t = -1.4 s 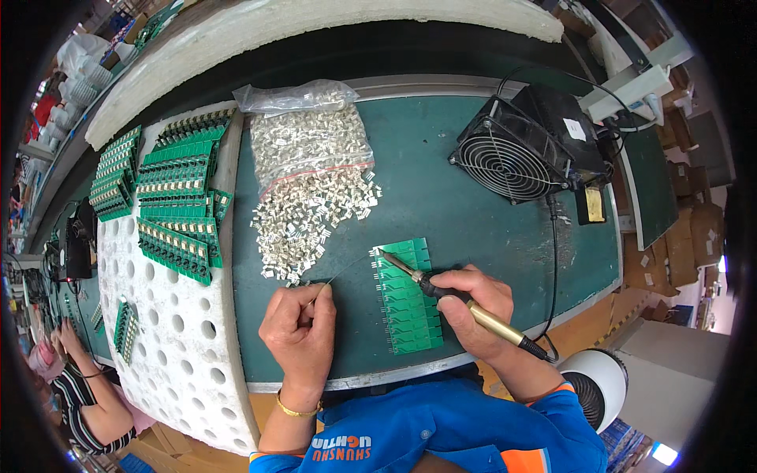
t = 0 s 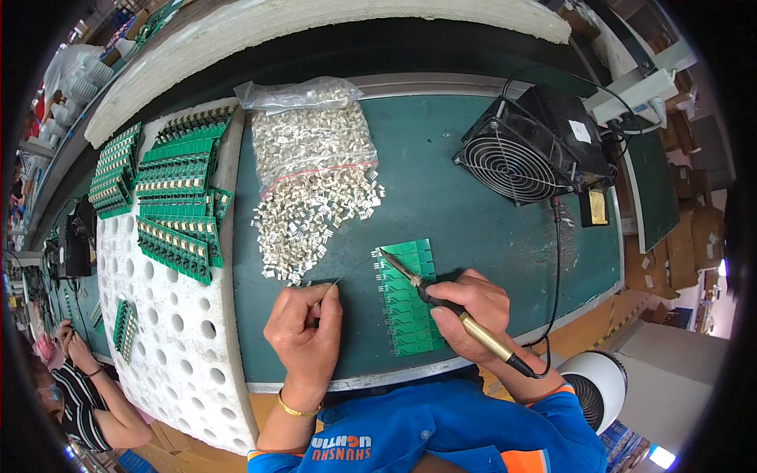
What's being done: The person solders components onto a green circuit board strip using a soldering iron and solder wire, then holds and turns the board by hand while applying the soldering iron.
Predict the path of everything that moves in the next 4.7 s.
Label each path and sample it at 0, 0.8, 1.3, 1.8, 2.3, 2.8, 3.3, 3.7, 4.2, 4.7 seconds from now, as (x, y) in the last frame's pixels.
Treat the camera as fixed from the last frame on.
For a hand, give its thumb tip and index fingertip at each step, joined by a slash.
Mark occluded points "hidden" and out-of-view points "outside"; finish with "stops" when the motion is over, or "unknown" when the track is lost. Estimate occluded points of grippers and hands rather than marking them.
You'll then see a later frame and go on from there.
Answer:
soldering iron with gold and black handle: (457, 312) (445, 324) (443, 333) (442, 334) (443, 335) (454, 334) (452, 324) stops
right hand: (425, 310)/(433, 289) (416, 333)/(430, 300) (412, 338)/(424, 306) (413, 340)/(424, 308) (415, 340)/(427, 308) (429, 341)/(437, 312) (431, 326)/(436, 304) stops

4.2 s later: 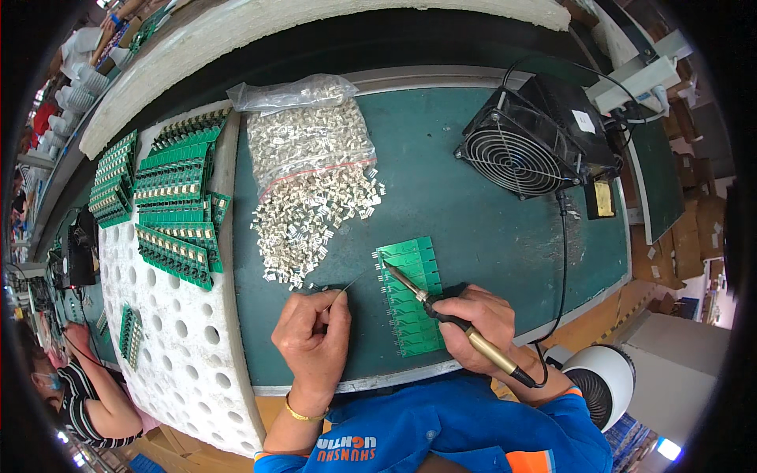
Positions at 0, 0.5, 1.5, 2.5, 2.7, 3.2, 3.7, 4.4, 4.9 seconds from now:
soldering iron with gold and black handle: (458, 323) (459, 327) (454, 337) (459, 340) (460, 340) (466, 332) (466, 327) (461, 334) (454, 344)
right hand: (436, 324)/(440, 304) (435, 326)/(440, 305) (430, 349)/(440, 311) (435, 351)/(447, 317) (437, 351)/(449, 317) (445, 331)/(449, 313) (446, 328)/(448, 310) (441, 332)/(444, 315) (436, 342)/(441, 324)

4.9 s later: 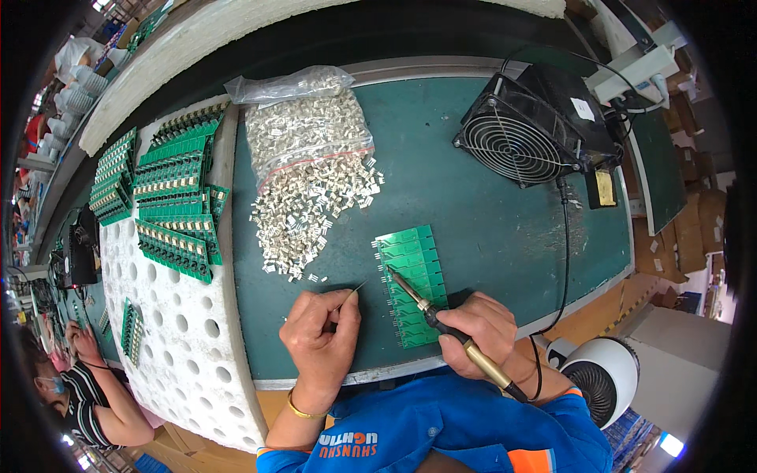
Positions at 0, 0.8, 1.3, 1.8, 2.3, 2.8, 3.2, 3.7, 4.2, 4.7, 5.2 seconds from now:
soldering iron with gold and black handle: (457, 335) (455, 339) (454, 340) (457, 340) (474, 332) (476, 326) (474, 328) (472, 326) (471, 327) (470, 328) (468, 335)
thin silver solder wire: (355, 291) (356, 290) (357, 290) (356, 290) (350, 295) (353, 299) (358, 303) (361, 303) (362, 304) stops
left hand: (351, 295)/(348, 299) (351, 296)/(349, 296) (353, 295)/(351, 297) (351, 294)/(350, 298) (345, 301)/(344, 302) (348, 305)/(343, 309) (352, 307)/(349, 314) (354, 307)/(353, 314) (355, 306)/(354, 314) (358, 307)/(357, 314) (362, 308)/(361, 314)
right hand: (437, 333)/(443, 314) (433, 341)/(443, 316) (433, 342)/(442, 319) (439, 340)/(447, 318) (457, 339)/(463, 316) (459, 325)/(462, 310) (455, 325)/(457, 310) (453, 323)/(455, 310) (452, 324)/(455, 310) (450, 324)/(454, 311) (447, 334)/(454, 316)

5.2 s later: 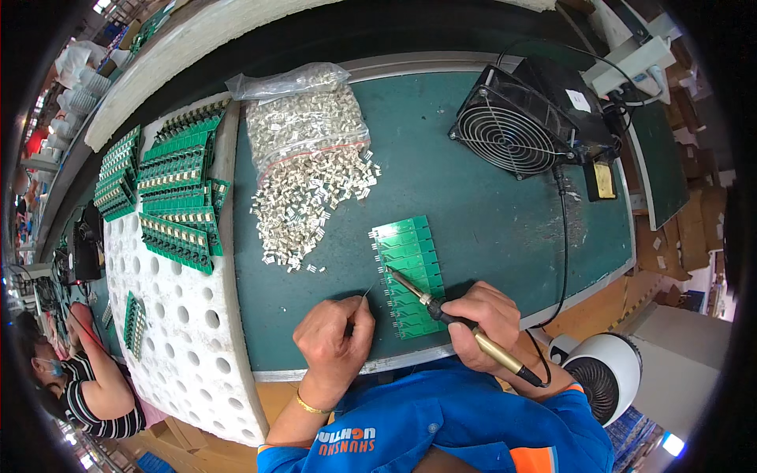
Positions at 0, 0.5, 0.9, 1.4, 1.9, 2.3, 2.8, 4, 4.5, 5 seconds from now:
soldering iron with gold and black handle: (465, 325) (458, 335) (458, 336) (457, 336) (456, 339) (469, 336) (466, 323) (471, 322) (481, 332) (478, 329)
thin silver solder wire: (365, 294) (365, 295) (364, 294) (365, 295) (367, 294) (365, 294) (357, 292) (360, 295) (354, 305) (361, 297)
left hand: (360, 299)/(358, 305) (359, 299)/(357, 307) (358, 299)/(356, 306) (360, 298)/(358, 305) (359, 299)/(358, 305) (357, 299)/(355, 306) (352, 299)/(350, 305) (356, 300)/(351, 307) (351, 307)/(346, 314) (356, 302)/(352, 310)
right hand: (444, 325)/(450, 306) (432, 342)/(445, 315) (434, 348)/(445, 317) (434, 350)/(444, 316) (433, 348)/(444, 319) (448, 347)/(457, 318) (446, 328)/(454, 305) (459, 339)/(461, 309) (473, 336)/(469, 315) (463, 329)/(464, 313)

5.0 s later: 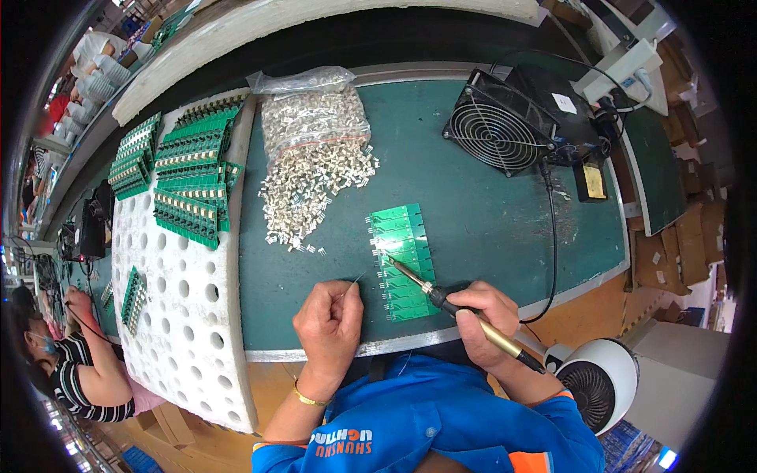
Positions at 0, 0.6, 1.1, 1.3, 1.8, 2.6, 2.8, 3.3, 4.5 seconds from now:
soldering iron with gold and black handle: (467, 313) (468, 321) (466, 323) (465, 321) (464, 319) (462, 318) (462, 319) (461, 320) (454, 333)
thin silver solder wire: (356, 281) (357, 283) (362, 289) stops
left hand: (350, 286)/(346, 293) (353, 288)/(349, 295) (356, 293)/(353, 302) (357, 294)/(353, 302) (357, 296)/(352, 303) (362, 298)/(361, 302) stops
right hand: (453, 312)/(454, 297) (449, 323)/(454, 307) (448, 321)/(452, 310) (449, 319)/(452, 308) (446, 317)/(449, 308) (446, 317)/(449, 308) (445, 317)/(449, 308) (445, 319)/(450, 309) (439, 328)/(442, 319)

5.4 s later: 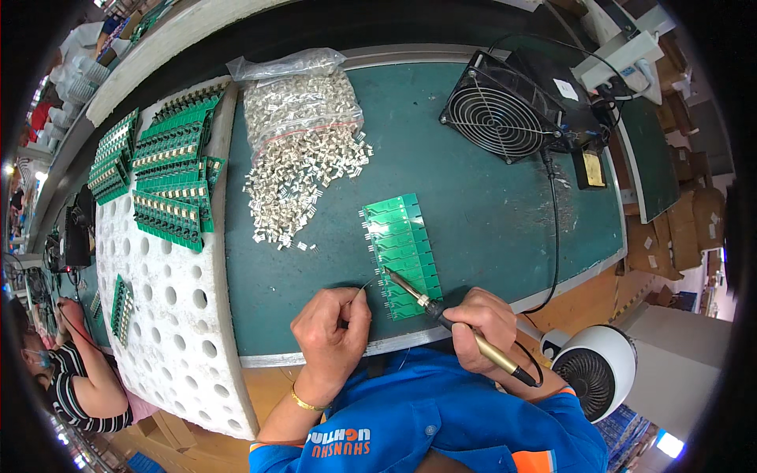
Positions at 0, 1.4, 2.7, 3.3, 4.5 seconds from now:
right hand: (448, 323)/(451, 312) (450, 321)/(453, 309) (438, 340)/(448, 322) (453, 346)/(458, 325) (452, 326)/(454, 318)

